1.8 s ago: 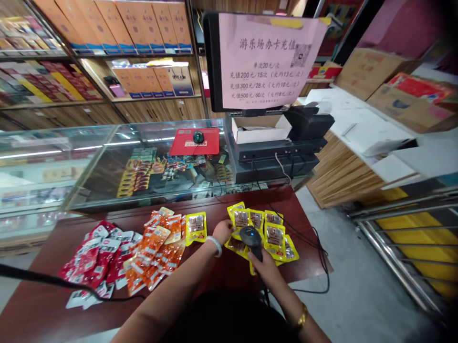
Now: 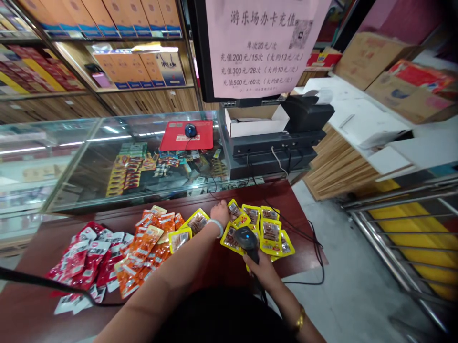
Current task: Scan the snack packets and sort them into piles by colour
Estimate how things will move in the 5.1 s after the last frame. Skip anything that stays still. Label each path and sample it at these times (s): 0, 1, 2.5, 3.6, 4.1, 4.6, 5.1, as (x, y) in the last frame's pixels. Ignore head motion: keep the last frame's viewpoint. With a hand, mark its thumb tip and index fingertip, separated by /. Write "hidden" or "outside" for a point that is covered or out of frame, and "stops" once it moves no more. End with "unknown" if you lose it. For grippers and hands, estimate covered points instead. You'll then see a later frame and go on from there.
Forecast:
black handheld barcode scanner: (248, 243) (197, 258) (209, 256) (260, 257) (260, 260) (220, 255) (245, 254)
yellow snack packet: (236, 212) (171, 247) hidden (181, 248) stops
yellow snack packet: (233, 238) (233, 238) (186, 236) (208, 255) stops
yellow snack packet: (249, 249) (249, 249) (249, 249) (250, 242) (240, 239) (197, 240) (196, 229)
left hand: (234, 218)/(226, 206) (174, 245)/(171, 230) (188, 232)/(191, 234) (244, 245)/(244, 231) (236, 242)/(232, 230) (194, 241)/(189, 229) (219, 227)/(215, 213)
right hand: (242, 255)/(246, 254) (194, 275)/(200, 271) (209, 272)/(211, 266) (254, 269)/(255, 267) (255, 271)/(256, 269) (217, 271)/(220, 266) (242, 267)/(243, 262)

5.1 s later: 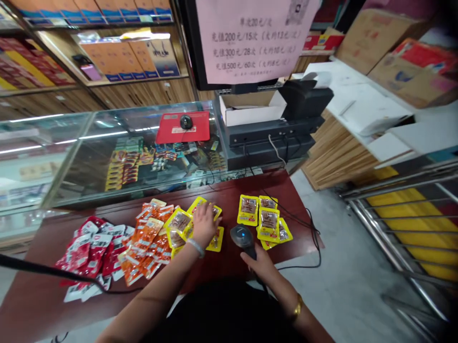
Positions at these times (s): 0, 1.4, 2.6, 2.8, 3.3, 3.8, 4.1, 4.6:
black handheld barcode scanner: (244, 241) (229, 238) (263, 240) (247, 237) (230, 240) (251, 243) (265, 245) (236, 243)
yellow snack packet: (248, 210) (190, 220) (193, 217) (193, 217) hidden hidden hidden hidden
yellow snack packet: (268, 223) (268, 223) (249, 227) (231, 229) (197, 225) (195, 215) (195, 215) hidden
yellow snack packet: (268, 203) (268, 203) (268, 203) (268, 203) (268, 203) (269, 209) (258, 214) (212, 225)
left hand: (218, 217)/(213, 203) (186, 222)/(180, 206) (242, 216)/(245, 216) (223, 217)/(228, 216) (194, 207)/(194, 200) (267, 202)/(261, 195) (254, 208)/(253, 202) (206, 219)/(207, 213)
right hand: (240, 253)/(242, 249) (226, 251)/(229, 248) (256, 249)/(260, 252) (243, 248)/(247, 249) (228, 254)/(231, 251) unknown

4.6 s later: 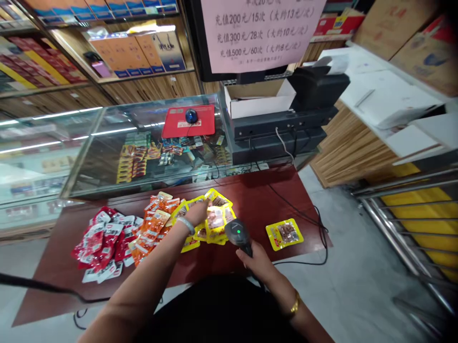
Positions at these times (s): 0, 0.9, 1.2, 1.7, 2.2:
black handheld barcode scanner: (239, 237) (286, 259) (259, 242) (217, 248) (222, 247)
yellow snack packet: (284, 233) (270, 229) (238, 227) (182, 219) (177, 235)
left hand: (210, 213)/(211, 207) (261, 233)/(259, 225) (232, 233)/(227, 226) (198, 231)/(190, 217) (216, 258)/(225, 253)
right hand: (236, 251)/(237, 246) (282, 269)/(282, 273) (255, 250)/(257, 255) (210, 261)/(214, 251) (216, 257)/(219, 248)

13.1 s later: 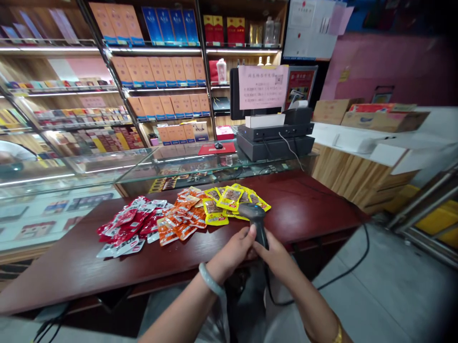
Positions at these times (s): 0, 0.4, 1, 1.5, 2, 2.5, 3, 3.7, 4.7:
black handheld barcode scanner: (256, 222) (280, 222) (288, 221) (305, 216) (309, 218) (303, 223) (303, 217) (304, 217) (295, 221)
yellow snack packet: (230, 197) (232, 197) (240, 196) (267, 198) (277, 200) (281, 200) (281, 200) hidden hidden
yellow snack packet: hidden hidden hidden (245, 197) (245, 197) (245, 197) (263, 199) (284, 199) (284, 199)
yellow snack packet: hidden hidden hidden hidden hidden hidden hidden (259, 201) (263, 210)
left hand: (255, 227)/(260, 237) (232, 202)/(218, 196) (232, 199)/(230, 194) (260, 201)/(255, 196) (271, 203)/(265, 197) (250, 206)/(234, 194) (254, 201)/(249, 196) (269, 211)/(261, 197) (257, 212)/(249, 212)
right hand: (252, 242)/(251, 225) (278, 235)/(277, 228) (289, 232)/(289, 242) (300, 223)/(304, 231) (305, 226)/(304, 226) (298, 230)/(298, 231) (303, 223)/(304, 233) (303, 223)/(303, 232) (295, 230)/(295, 237)

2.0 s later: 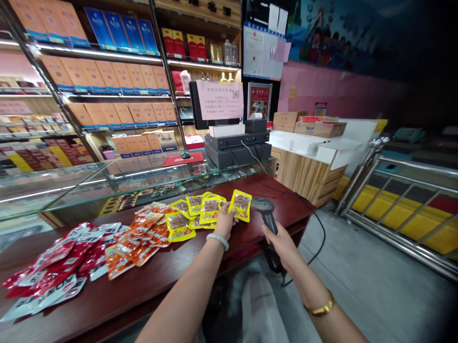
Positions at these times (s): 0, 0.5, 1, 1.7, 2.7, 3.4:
black handheld barcode scanner: (267, 217) (263, 222) (261, 217) (264, 217) (255, 221) (261, 213)
yellow snack packet: (210, 208) (210, 208) (227, 205) (243, 203) (243, 203) hidden
yellow snack packet: hidden hidden hidden (223, 208) (226, 216) (246, 195)
left hand: (237, 208)/(233, 203) (218, 214)/(202, 204) (221, 209)/(217, 204) (236, 216)/(228, 203) (225, 219)/(218, 220) (244, 203)/(238, 202)
right hand: (263, 225)/(264, 225) (258, 230)/(260, 230) (260, 222)/(263, 232) (262, 222)/(264, 231) (255, 231)/(256, 237) (260, 220)/(262, 228)

